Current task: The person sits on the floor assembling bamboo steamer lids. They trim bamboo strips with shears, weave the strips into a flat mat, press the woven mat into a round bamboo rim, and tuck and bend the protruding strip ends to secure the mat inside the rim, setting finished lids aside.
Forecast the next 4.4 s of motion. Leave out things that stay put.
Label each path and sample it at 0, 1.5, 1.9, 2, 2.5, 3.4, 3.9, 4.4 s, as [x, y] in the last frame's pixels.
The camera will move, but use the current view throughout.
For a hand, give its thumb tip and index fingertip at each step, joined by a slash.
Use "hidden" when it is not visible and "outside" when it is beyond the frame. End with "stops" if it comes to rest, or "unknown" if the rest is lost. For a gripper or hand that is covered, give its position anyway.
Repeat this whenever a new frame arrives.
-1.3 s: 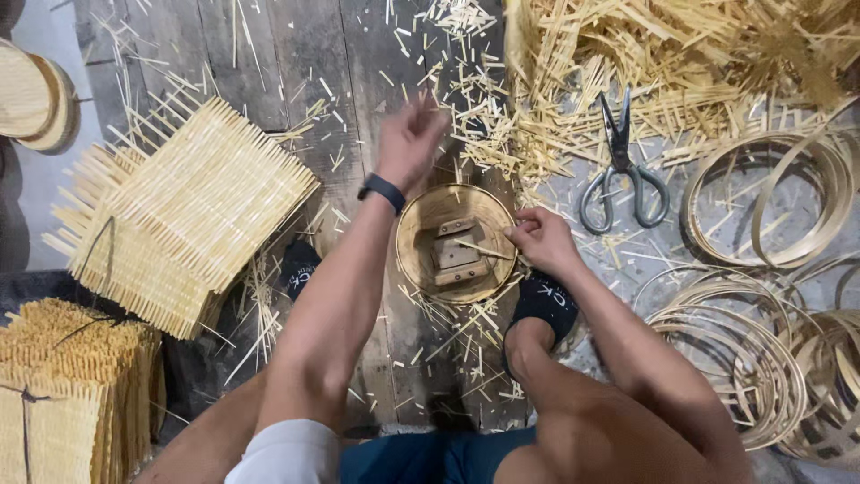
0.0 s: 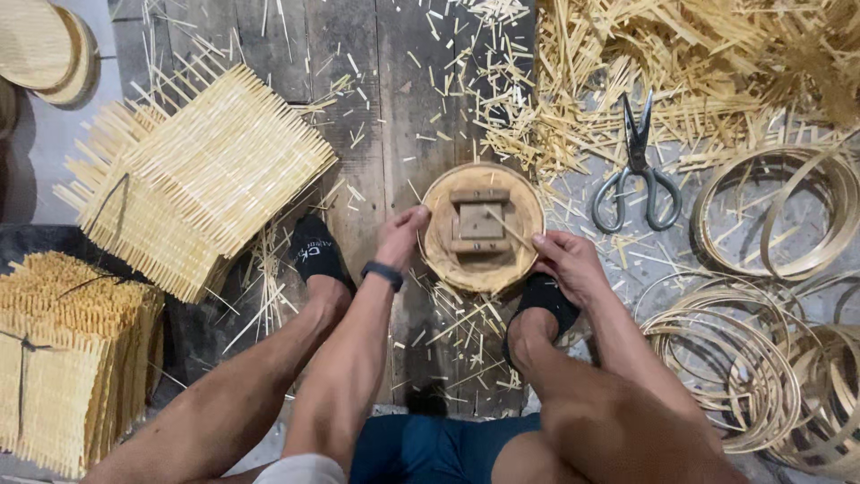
round wooden mold with handle: [481, 226] [590, 255] [601, 250] [580, 247] [471, 205] [470, 199] hidden hidden
round woven bamboo lid: [481, 230] [449, 217] [407, 26] outside hidden hidden hidden hidden
woven bamboo mat: [235, 159] [235, 159] [235, 159] [235, 159] [235, 159] [162, 99] [473, 204] [445, 207]
left hand: [425, 210]/[427, 206] [392, 211]/[395, 222] [400, 131]/[408, 132] [432, 137]/[448, 146] [343, 186]/[323, 161] [154, 147]/[149, 138] [440, 289]/[440, 248] [386, 212]/[374, 200]
right hand: [532, 243]/[529, 250] [623, 260]/[597, 227] [660, 272]/[635, 225] [638, 261]/[604, 223] [530, 228]/[525, 215] [555, 240]/[546, 238] [517, 209]/[523, 192] [505, 210]/[526, 192]

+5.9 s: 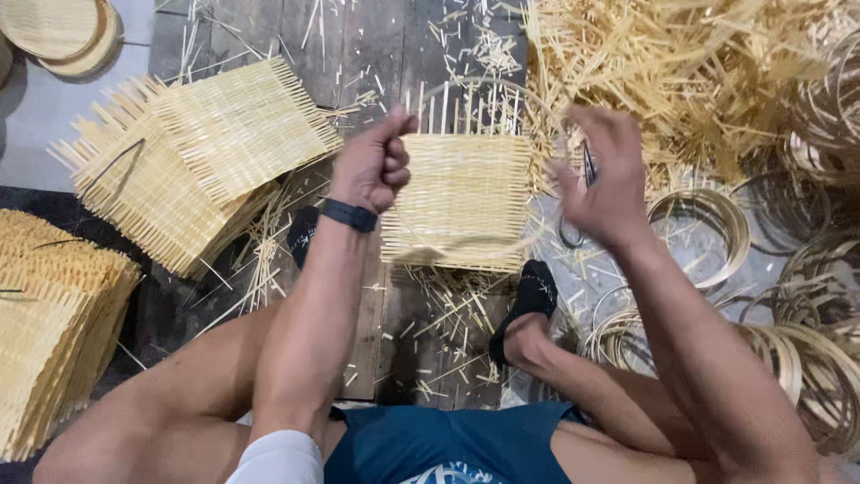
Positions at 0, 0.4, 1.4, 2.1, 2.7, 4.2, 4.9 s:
thin bamboo rim hoop: [477, 168] [450, 222] [488, 202] [456, 208] [458, 205] [464, 230] [458, 194]
left hand: [396, 114]/[409, 130] [449, 109]/[448, 129] [422, 119]/[411, 146] [400, 197]/[396, 192] [402, 192]/[399, 188] [456, 154]/[454, 162] [433, 225]/[450, 207]
right hand: [541, 171]/[549, 149] [481, 221]/[469, 203] [568, 139]/[553, 172] [510, 194]/[517, 188] [511, 195]/[517, 191] [482, 165]/[480, 168] [597, 218]/[607, 214]

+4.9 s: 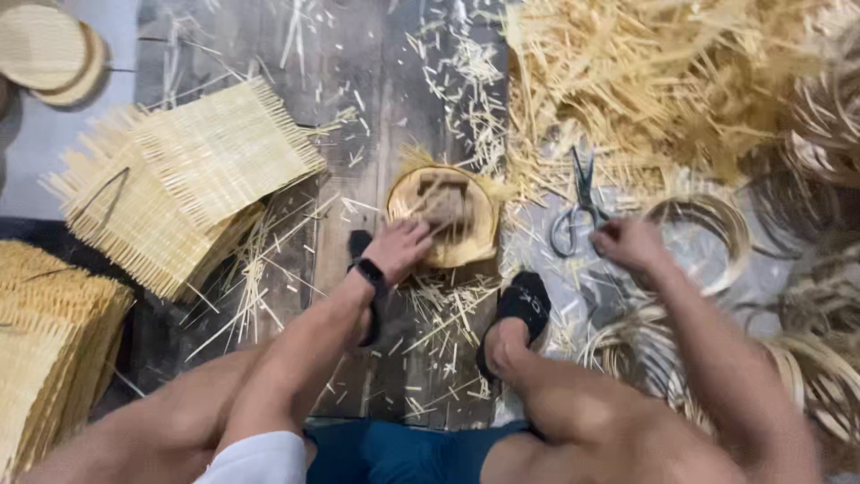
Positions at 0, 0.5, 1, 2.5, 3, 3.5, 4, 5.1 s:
round wooden mold with handle: [443, 212] [437, 216] [449, 232] [460, 244] [461, 241] [457, 243] [452, 233] [448, 232]
woven bamboo mat: [446, 215] [439, 221] [448, 234] [457, 245] [458, 242] [456, 243] [451, 234] [447, 233]
thin bamboo rim hoop: [443, 215] [437, 221] [448, 233] [459, 245] [460, 242] [456, 242] [451, 234] [447, 233]
large metal shears: [585, 206] [582, 222] [517, 265] [523, 226] [518, 222] [523, 224] [519, 218] [512, 216]
bunch of bamboo offcuts: hidden hidden hidden hidden [456, 206] [484, 213] [512, 218] [524, 223]
left hand: [417, 249]/[433, 231] [455, 219]/[437, 179] [463, 244]/[469, 211] [471, 284]/[482, 225] [470, 274]/[456, 203] [457, 275]/[475, 209] [474, 257]/[433, 202] [473, 261]/[428, 200]
right hand: [588, 236]/[599, 231] [566, 253]/[575, 251] [500, 263]/[509, 275] [537, 244]/[554, 229] [536, 242]/[553, 227] [535, 239]/[551, 225] [547, 234]/[551, 220] [530, 238]/[544, 217]

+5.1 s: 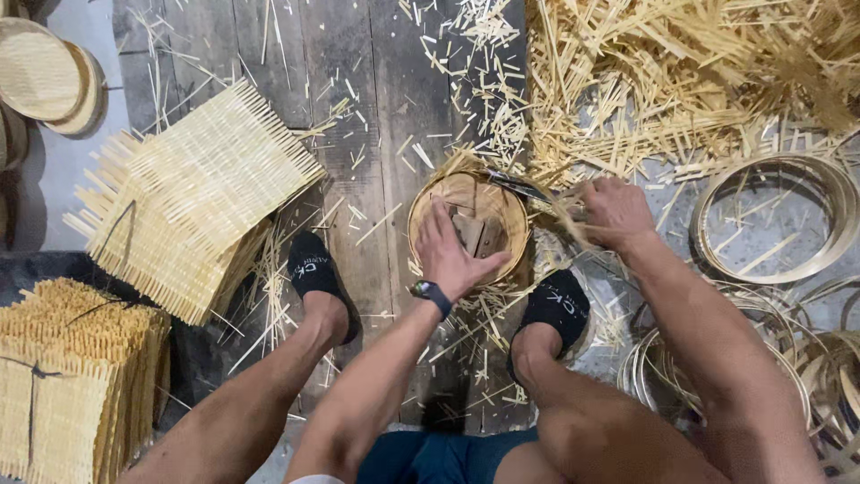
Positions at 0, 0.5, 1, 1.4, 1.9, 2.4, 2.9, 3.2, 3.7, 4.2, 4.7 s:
round wooden mold with handle: [468, 229] [473, 230] [468, 232] [470, 234] [461, 222] [460, 225] [496, 241] [496, 241] [489, 240] [490, 214] [491, 239]
woven bamboo mat: [468, 229] [475, 231] [471, 231] [478, 227] [484, 205] [489, 225] [504, 249] [490, 251] [480, 258] [493, 242] [525, 306]
thin bamboo rim hoop: [468, 229] [475, 231] [471, 231] [478, 227] [484, 205] [489, 225] [504, 246] [490, 247] [480, 258] [493, 242] [525, 306]
large metal shears: [544, 196] [537, 196] [541, 194] [555, 197] [693, 290] [660, 98] [618, 178] stops
bunch of bamboo offcuts: [558, 210] [541, 218] [541, 222] [532, 214] [567, 224] [631, 100] hidden hidden hidden hidden hidden
left hand: [500, 257]/[442, 193] [480, 275]/[475, 190] [474, 279]/[504, 222] [457, 279]/[504, 237] [493, 237]/[441, 173] [437, 194]/[408, 172] [491, 177]/[482, 172] [495, 180]/[484, 175] [445, 215]/[438, 214] [456, 249]/[464, 244] [438, 227]/[441, 208]
right hand: [569, 218]/[584, 191] [573, 203]/[585, 185] [575, 210]/[584, 192] [568, 211]/[582, 194] [663, 294]/[684, 295] [639, 122]/[669, 137] [532, 211]/[539, 209] [533, 209]/[542, 211] [542, 230]/[541, 231] [526, 243]/[520, 251] [515, 239]/[535, 199]

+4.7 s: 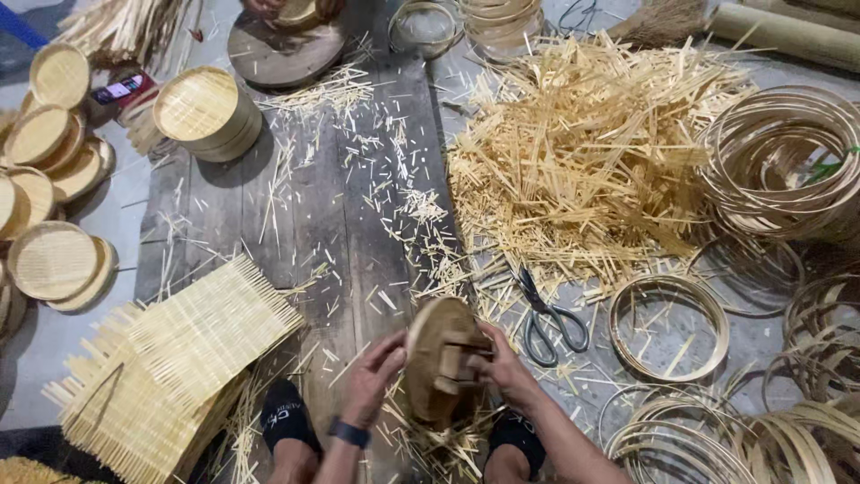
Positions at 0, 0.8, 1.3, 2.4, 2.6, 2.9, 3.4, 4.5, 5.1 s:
round wooden mold with handle: [445, 363] [463, 330] [444, 345] [490, 343] [511, 343] [481, 350] [427, 348] hidden hidden
woven bamboo mat: [433, 358] [456, 322] [439, 346] [418, 359] [391, 318] [338, 120] stops
woven bamboo mat: [212, 331] [212, 331] [212, 331] [212, 331] [212, 331] [212, 331] [212, 321] [421, 340] [419, 337]
thin bamboo rim hoop: [433, 358] [456, 322] [439, 346] [418, 359] [391, 318] [338, 120] stops
left hand: [402, 361]/[403, 345] [434, 329]/[437, 314] [406, 313]/[415, 310] [379, 363]/[379, 356] [361, 338]/[370, 336] [413, 314]/[419, 328] [288, 330]/[281, 308] [379, 353]/[359, 341] [371, 359]/[368, 353]
right hand: [465, 361]/[479, 328] [469, 343]/[484, 333] [482, 347]/[486, 338] [520, 362]/[522, 326] [540, 362]/[542, 330] [519, 362]/[510, 331] [474, 365]/[472, 375] [480, 344]/[483, 339] [469, 347]/[478, 347]

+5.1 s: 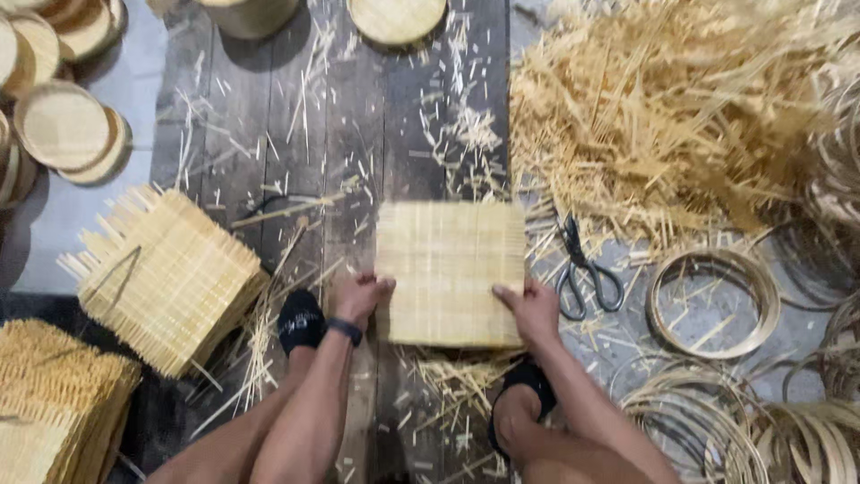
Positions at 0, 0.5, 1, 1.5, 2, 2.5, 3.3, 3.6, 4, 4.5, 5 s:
thin bamboo rim hoop: hidden hidden hidden [706, 316] [720, 310] [527, 314] [497, 373] [483, 264] [470, 266] [453, 258] [451, 269]
left hand: [391, 285]/[388, 279] [391, 279]/[374, 264] [424, 324]/[452, 288] [422, 351]/[442, 293] [504, 303]/[508, 248] [495, 292]/[513, 277] [437, 240]/[456, 283] [371, 207]/[386, 232] [384, 204]/[385, 236] [382, 221]/[385, 223] [394, 264]/[388, 256]
right hand: [497, 292]/[504, 293] [495, 286]/[502, 280] [505, 291]/[516, 284] [652, 344]/[655, 347] [727, 348]/[721, 338] [524, 411]/[555, 375] [491, 287]/[503, 264] [614, 221]/[573, 242] [578, 217]/[542, 241] [527, 246]/[529, 236] [508, 260]/[514, 252]

